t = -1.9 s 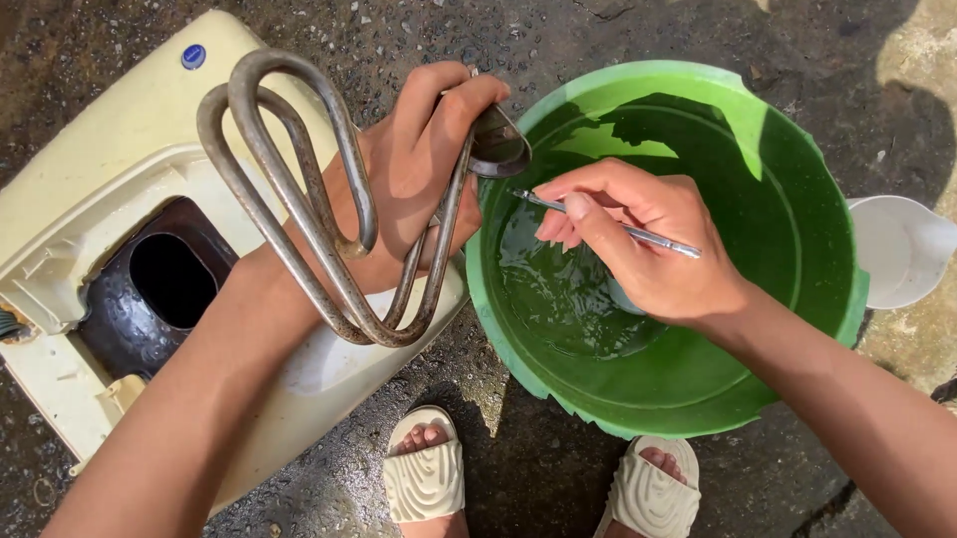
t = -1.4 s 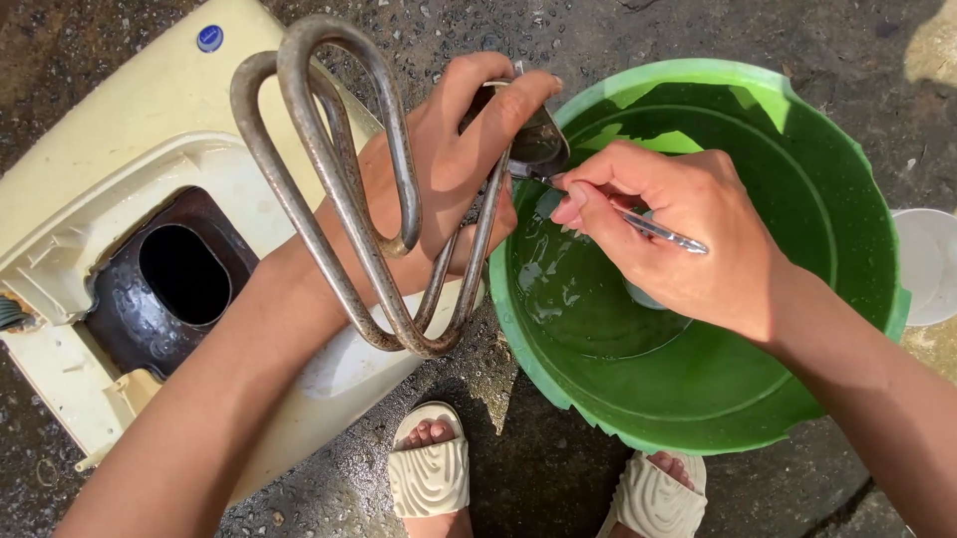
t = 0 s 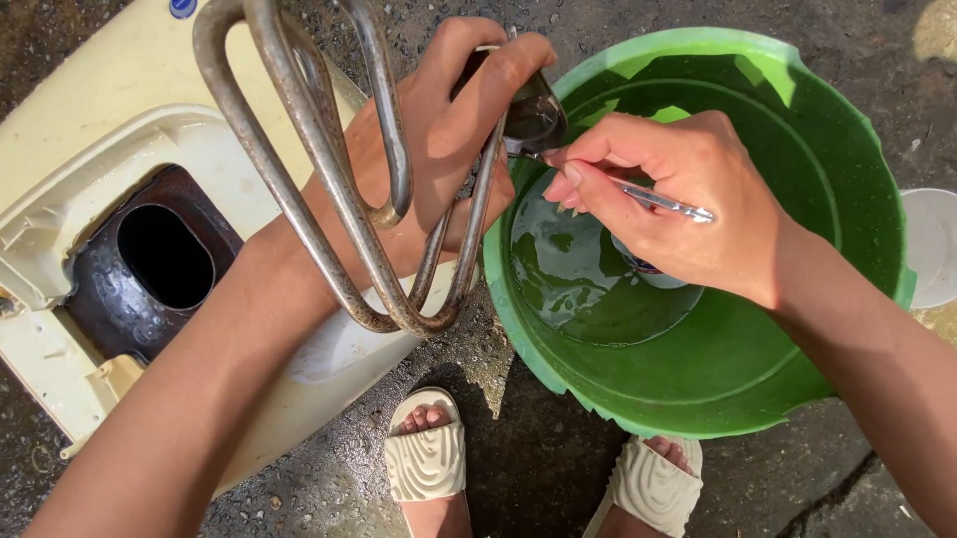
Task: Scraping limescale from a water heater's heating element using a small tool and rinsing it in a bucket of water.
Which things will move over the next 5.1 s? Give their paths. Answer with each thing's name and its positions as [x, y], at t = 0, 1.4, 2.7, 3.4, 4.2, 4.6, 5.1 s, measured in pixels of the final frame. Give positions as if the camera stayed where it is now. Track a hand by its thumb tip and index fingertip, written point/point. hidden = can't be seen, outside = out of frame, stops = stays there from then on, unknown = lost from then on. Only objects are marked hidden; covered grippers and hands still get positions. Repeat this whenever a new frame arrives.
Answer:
looped metal heating element: [381, 179] [381, 183] [367, 193] [482, 106] [638, 56] [497, 170] [527, 181]
thin metal scraping tool: [621, 187] [625, 186] [613, 223] [690, 179] [753, 194] [755, 209] [763, 192]
left hand: [495, 153]/[543, 44] [495, 164]/[549, 46] [481, 161]/[553, 62] [610, 207]/[586, 116] [572, 191]/[608, 148] [588, 193]/[606, 157] [596, 191]/[624, 106]
right hand: [567, 180]/[570, 182] [572, 176]/[568, 191] [562, 220]/[554, 220] [633, 208]/[616, 172] [672, 184]/[667, 188] [675, 198]/[678, 189] [681, 194]/[660, 192]

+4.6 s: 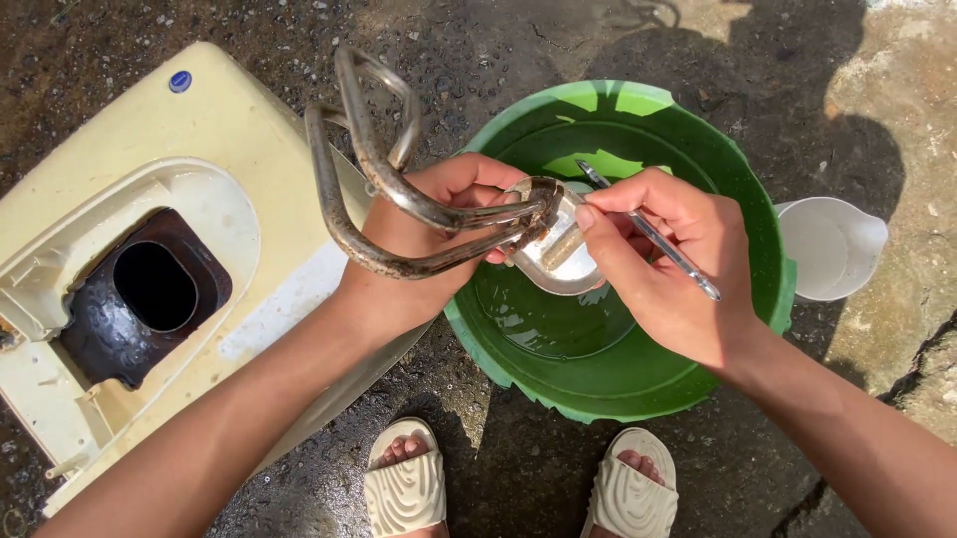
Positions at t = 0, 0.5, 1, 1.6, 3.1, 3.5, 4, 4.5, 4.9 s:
looped metal heating element: [441, 209] [464, 216] [441, 214] [374, 201] [377, 220] [382, 212] [378, 195] [398, 62] [435, 100]
thin metal scraping tool: [648, 230] [650, 216] [595, 210] [547, 231] [548, 262] [538, 268] [530, 259] [538, 165] [572, 175]
left hand: [515, 224]/[525, 195] [518, 221]/[531, 155] [586, 260]/[553, 244] [492, 164]/[482, 185] [511, 193]/[470, 221] [518, 190]/[477, 218] [514, 172]/[471, 204] [511, 16]/[510, 11] [544, 93]/[514, 19]
right hand: [587, 225]/[588, 218] [589, 221]/[573, 221] [557, 236]/[549, 251] [507, 234]/[485, 223] [500, 252]/[496, 274] [486, 252]/[471, 258] [485, 246]/[478, 252] [516, 158]/[481, 141] [547, 165]/[517, 163]

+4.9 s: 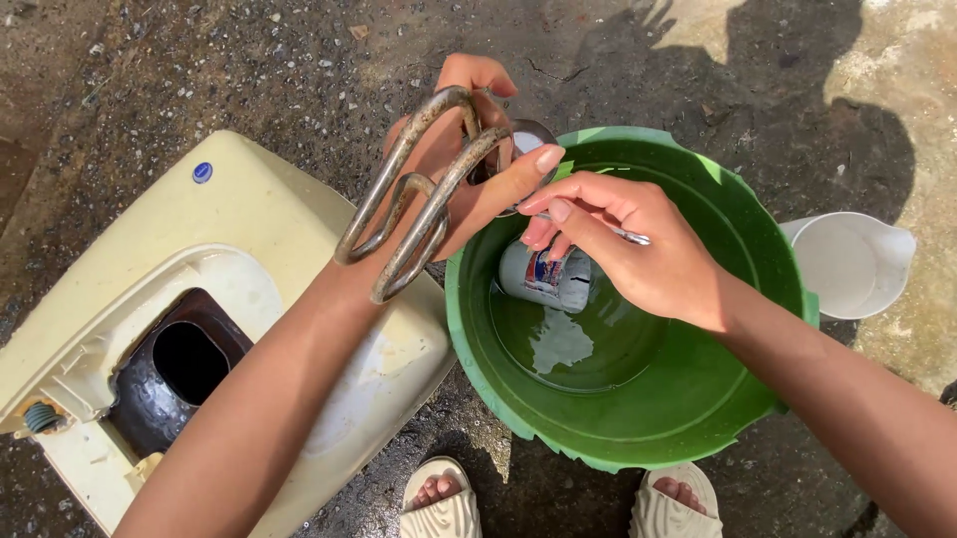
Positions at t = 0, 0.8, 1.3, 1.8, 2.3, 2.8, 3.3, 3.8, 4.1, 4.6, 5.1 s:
looped metal heating element: [441, 172] [429, 205] [424, 219] [428, 224] [422, 223] [426, 227] [425, 225] stops
thin metal scraping tool: [583, 224] [568, 233] [566, 225] [566, 234] [573, 231] [577, 249] [568, 261] [568, 262] [572, 239] [577, 226] [577, 217]
left hand: [547, 156]/[511, 89] [491, 210]/[492, 193] [491, 228]/[483, 217] [492, 218]/[472, 192] [494, 222]/[473, 193] [490, 218]/[472, 197] stops
right hand: [557, 218]/[527, 216] [546, 236]/[526, 227] [533, 238]/[523, 242] [528, 244]/[513, 242] [510, 224]/[526, 244] [515, 235]/[533, 258] [512, 243]/[525, 264] [510, 247]/[526, 269] [512, 232]/[524, 255] [516, 231]/[529, 251] [516, 228]/[530, 246]

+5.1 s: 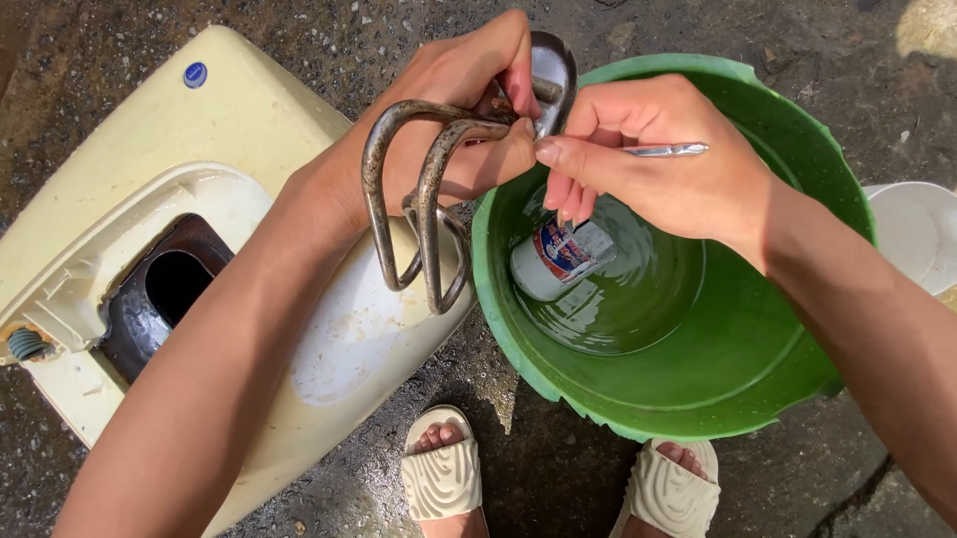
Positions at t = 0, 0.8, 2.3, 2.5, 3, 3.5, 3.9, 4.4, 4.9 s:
looped metal heating element: [444, 143] [442, 142] [477, 168] stops
thin metal scraping tool: [625, 151] [612, 145] [639, 199] [616, 218] [622, 205] [614, 201] [631, 203] [617, 191] [606, 193]
left hand: [525, 140]/[505, 108] [530, 146]/[501, 110] [595, 154]/[508, 110] [590, 140]/[510, 114] [595, 133]/[514, 114] [599, 137]/[519, 112] [599, 139]/[511, 111] [601, 132]/[514, 117] [599, 140]/[513, 114]
right hand: [551, 161]/[565, 184] [542, 156]/[557, 178] [583, 157]/[561, 155] [568, 178]/[563, 182] [575, 158]/[564, 175] [569, 152]/[562, 168] [582, 152]/[572, 181] [567, 148]/[562, 181] [558, 141]/[548, 164]

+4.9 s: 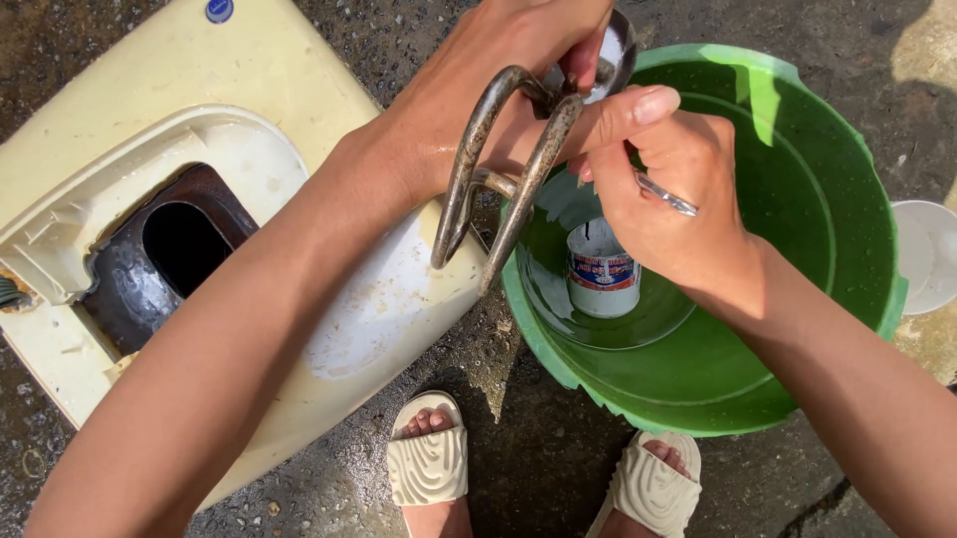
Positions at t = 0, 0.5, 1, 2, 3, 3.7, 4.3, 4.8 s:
thin metal scraping tool: [643, 181] [695, 159] [734, 71] [704, 12] [714, 13] [694, 105] [758, 155] [711, 77]
left hand: [658, 122]/[566, 87] [653, 126]/[561, 84] [658, 126]/[561, 84] [656, 124]/[589, 86] [655, 133]/[579, 94] [587, 162]/[561, 89] [532, 158]/[569, 128] [517, 162]/[580, 114]
right hand: [600, 123]/[586, 146] [631, 118]/[606, 140] [627, 64]/[673, 139] [620, 31]/[649, 106] [628, 41]/[639, 94] [629, 95]/[626, 140] [711, 119]/[692, 150] [628, 104]/[666, 83]

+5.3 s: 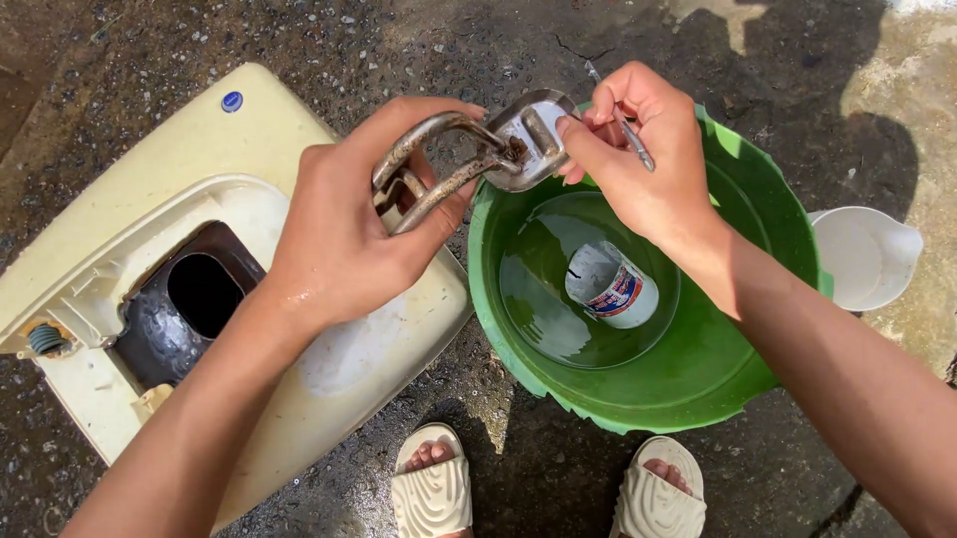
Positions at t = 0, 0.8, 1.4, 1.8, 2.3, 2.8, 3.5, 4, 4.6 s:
looped metal heating element: [467, 157] [373, 77] [445, 116] [462, 148] [466, 154] [463, 159] [461, 161] [462, 161] [461, 172]
thin metal scraping tool: [621, 117] [677, 161] [686, 170] [622, 199] [582, 187] [584, 197] [573, 197] [567, 190] [573, 202]
left hand: [454, 209]/[474, 122] [321, 71]/[357, 67] [433, 146]/[451, 85] [433, 203]/[468, 118] [441, 220]/[476, 131] [439, 214]/[477, 127] [429, 214]/[468, 133] [432, 212]/[467, 139] [439, 220]/[466, 148]
right hand: [567, 126]/[595, 128] [665, 137]/[636, 125] [665, 154]/[641, 136] [602, 182]/[572, 190] [559, 174]/[537, 188] [557, 175]/[542, 203] [547, 184]/[527, 196] [534, 179]/[519, 191] [537, 187]/[520, 197]

